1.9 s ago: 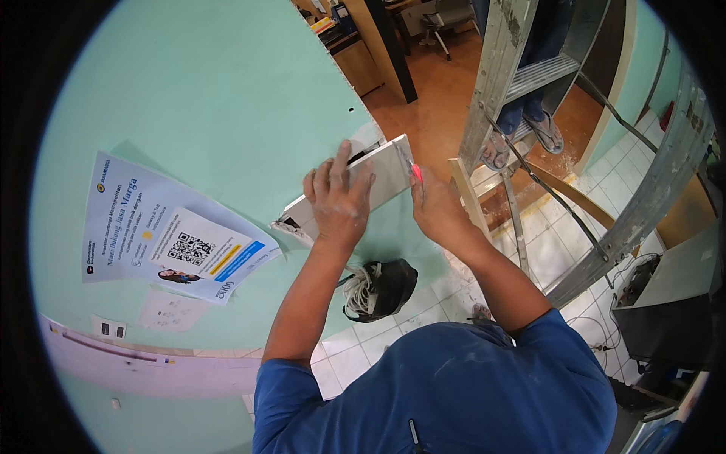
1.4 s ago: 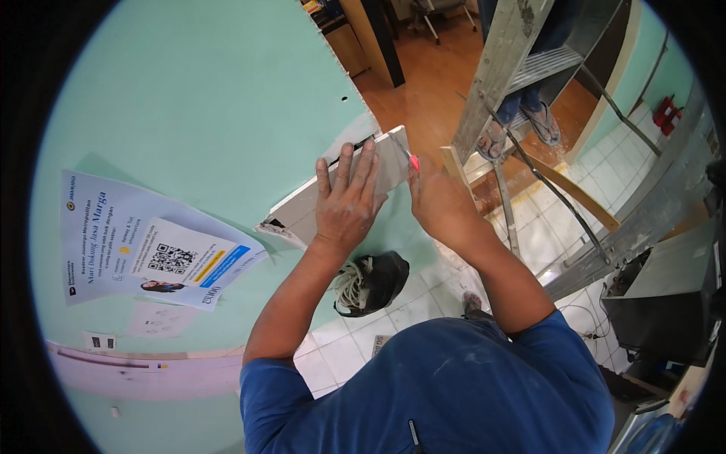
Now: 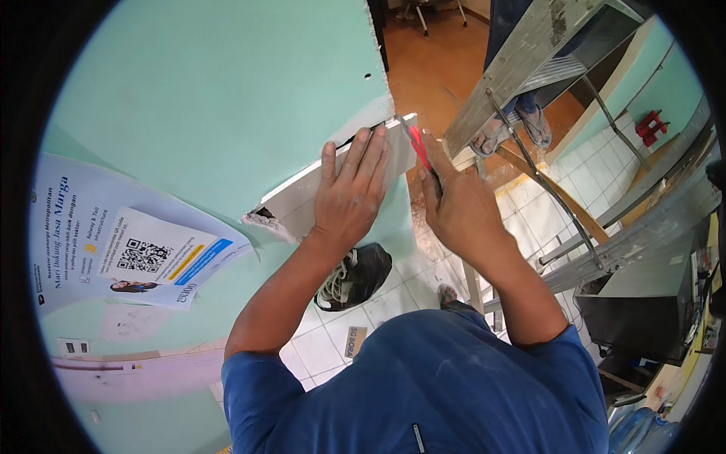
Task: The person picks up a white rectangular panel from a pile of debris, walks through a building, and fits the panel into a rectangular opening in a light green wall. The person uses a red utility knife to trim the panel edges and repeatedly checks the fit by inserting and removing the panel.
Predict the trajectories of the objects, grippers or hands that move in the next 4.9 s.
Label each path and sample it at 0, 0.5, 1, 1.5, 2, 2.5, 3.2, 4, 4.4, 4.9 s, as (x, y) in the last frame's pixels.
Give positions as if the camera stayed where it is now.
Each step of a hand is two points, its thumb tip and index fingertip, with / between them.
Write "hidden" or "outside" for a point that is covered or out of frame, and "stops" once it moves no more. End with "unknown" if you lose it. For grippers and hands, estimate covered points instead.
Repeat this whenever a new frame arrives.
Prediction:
white rectangular drywall panel: (338, 177) (336, 175) (336, 176) (336, 174) (338, 175) (337, 173) (349, 171) (352, 173) (356, 173) (405, 175)
red utility knife: (419, 149) (420, 159) (416, 151) (422, 163) (416, 148) (442, 179) (426, 169) (425, 153) (442, 152) (481, 159)
left hand: (381, 186)/(380, 148) (383, 182)/(380, 145) (383, 184)/(379, 146) (383, 184)/(380, 145) (383, 183)/(379, 145) (381, 181)/(378, 144) (387, 177)/(379, 144) (386, 178)/(377, 147) (388, 176)/(381, 146) (386, 179)/(359, 146)
right hand: (425, 173)/(429, 132) (421, 186)/(431, 142) (418, 175)/(425, 132) (428, 196)/(434, 151) (420, 176)/(425, 133) (442, 199)/(453, 160) (433, 171)/(434, 148) (427, 153)/(422, 134) (445, 155)/(446, 132) (464, 167)/(460, 176)

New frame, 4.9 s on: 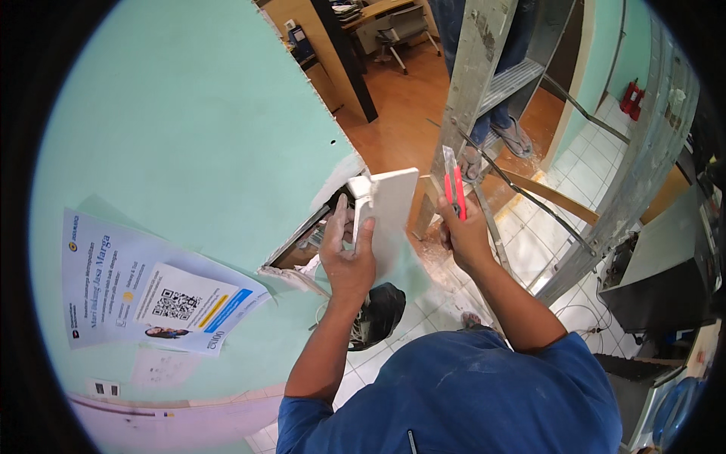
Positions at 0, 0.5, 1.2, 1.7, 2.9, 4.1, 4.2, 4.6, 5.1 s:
white rectangular drywall panel: (388, 216) (431, 262) (461, 289) (451, 278) (338, 213) (337, 216) (337, 216) (332, 216) (329, 217)
red utility knife: (454, 186) (472, 222) (490, 237) (474, 244) (397, 154) (400, 160) (399, 159) stops
small white drywall offcut: (360, 187) (390, 232) (420, 266) hidden hidden hidden hidden hidden hidden
left hand: (372, 222)/(345, 198) (396, 241)/(393, 222) (425, 275)/(428, 265) (446, 313)/(436, 291) (321, 257)/(331, 254) (321, 277)/(315, 275) (321, 276)/(317, 274) (293, 270)/(295, 269) (292, 273)/(289, 272)
right hand: (439, 197)/(440, 206) (456, 254)/(468, 249) (480, 266)/(486, 263) (466, 270)/(475, 263) (382, 180)/(387, 174) (379, 185)/(385, 175) (379, 187)/(386, 176) (377, 185)/(384, 172) (373, 185)/(380, 170)

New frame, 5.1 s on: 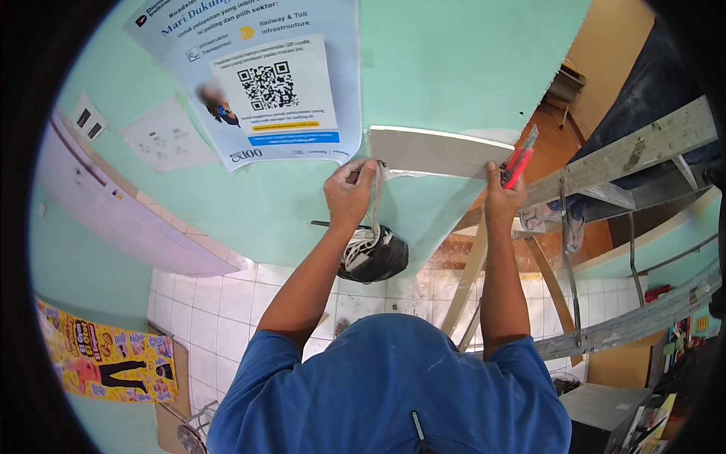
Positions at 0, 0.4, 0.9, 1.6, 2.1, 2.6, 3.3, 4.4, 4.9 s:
left hand: (371, 163)/(363, 161) (368, 157)/(363, 158) (387, 187)/(380, 182) (382, 179)/(378, 173) (372, 157)/(366, 157) (365, 160)/(359, 161) (369, 162)/(357, 158) (373, 158)/(362, 152) (372, 152)/(365, 153)

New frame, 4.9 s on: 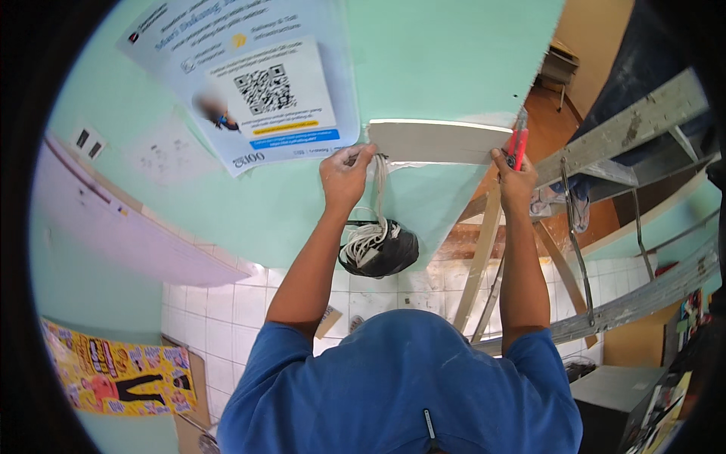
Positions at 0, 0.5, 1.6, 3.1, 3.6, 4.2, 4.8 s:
white rectangular drywall panel: (438, 142) (444, 137) (447, 139) (453, 142) (436, 141) (429, 144) (425, 140)
red utility knife: (517, 143) (525, 144) (522, 146) (526, 150) (515, 149) (499, 156) (508, 171)
left hand: (372, 147)/(365, 148) (380, 150)/(377, 158) (390, 178)/(382, 176) (425, 184)/(414, 173) (441, 172)/(444, 141) (434, 173)/(433, 142) (443, 195)/(448, 157)
right hand: (494, 150)/(500, 146) (499, 148)/(507, 149) (496, 149)/(505, 151) (499, 153)/(508, 149) (486, 151)/(496, 149) (476, 153)/(484, 155) (501, 174)/(507, 161)

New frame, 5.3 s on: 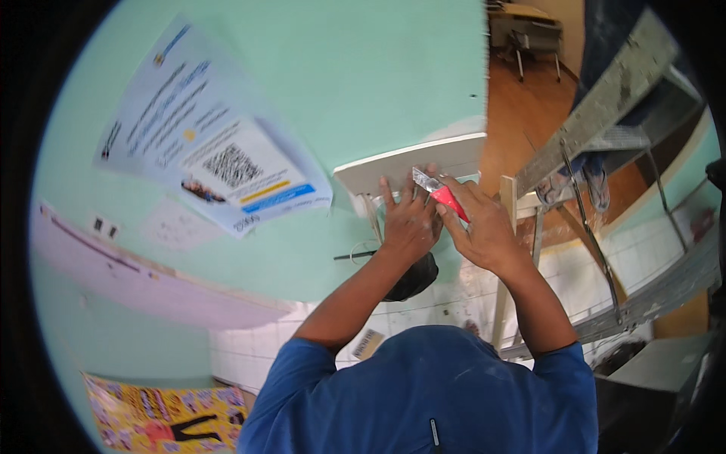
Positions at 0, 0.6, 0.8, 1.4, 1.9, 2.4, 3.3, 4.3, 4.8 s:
white rectangular drywall panel: (408, 168) (425, 164) (427, 165) (420, 158) (409, 154) (404, 155) (409, 157) (412, 163) (412, 163)
red utility knife: (444, 196) (384, 186) (384, 188) (382, 178) (377, 175) (373, 176) (380, 178) (430, 170) (414, 190)
left hand: (441, 213)/(441, 178) (450, 202)/(445, 167) (450, 206)/(450, 175) (445, 174)/(401, 158) (424, 165)/(372, 170) (415, 166)/(369, 170) (415, 168)/(373, 167) (429, 169)/(356, 178) (418, 171)/(357, 179)
right hand: (446, 210)/(445, 177) (381, 195)/(391, 171) (379, 194)/(389, 171) (375, 189)/(388, 168) (374, 185)/(381, 163) (370, 187)/(379, 165) (378, 191)/(387, 166) (431, 179)/(435, 158) (414, 195)/(420, 171)

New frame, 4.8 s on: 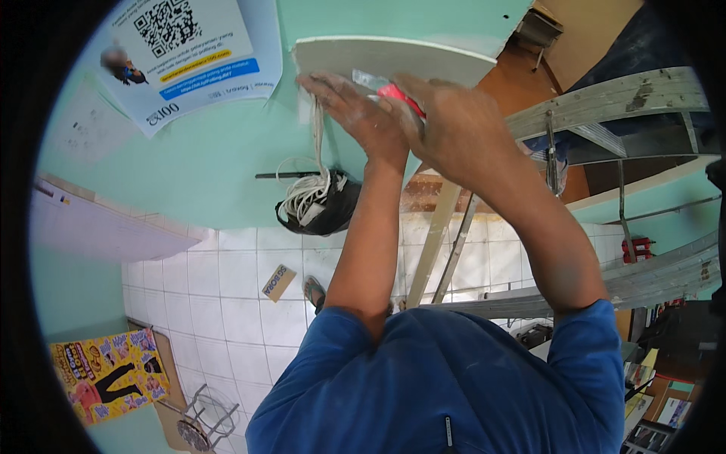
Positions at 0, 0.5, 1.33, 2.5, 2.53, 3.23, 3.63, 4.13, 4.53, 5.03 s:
white rectangular drywall panel: (389, 69) (390, 66) (387, 69) (389, 70) (388, 70) (384, 69) (387, 83) (388, 205) (383, 256) (392, 264)
red utility knife: (392, 93) (377, 69) (400, 69) (486, 90) (488, 90) (535, 106) (479, 102) (475, 255) (443, 267) (455, 283)
left hand: (392, 82)/(316, 70) (395, 78)/(317, 71) (396, 81)/(314, 69) (423, 88)/(308, 74) (423, 88)/(308, 74) (415, 85)/(301, 77) (385, 96)/(282, 86) (387, 214)/(387, 191) (384, 268)/(387, 242) (386, 271)/(396, 245)
right hand: (394, 97)/(406, 75) (377, 76)/(389, 62) (399, 82)/(408, 60) (481, 95)/(486, 82) (483, 96)/(488, 83) (514, 109)/(526, 94) (455, 98)/(463, 89) (470, 239)/(453, 240) (409, 272)/(411, 272) (429, 285)/(416, 284)

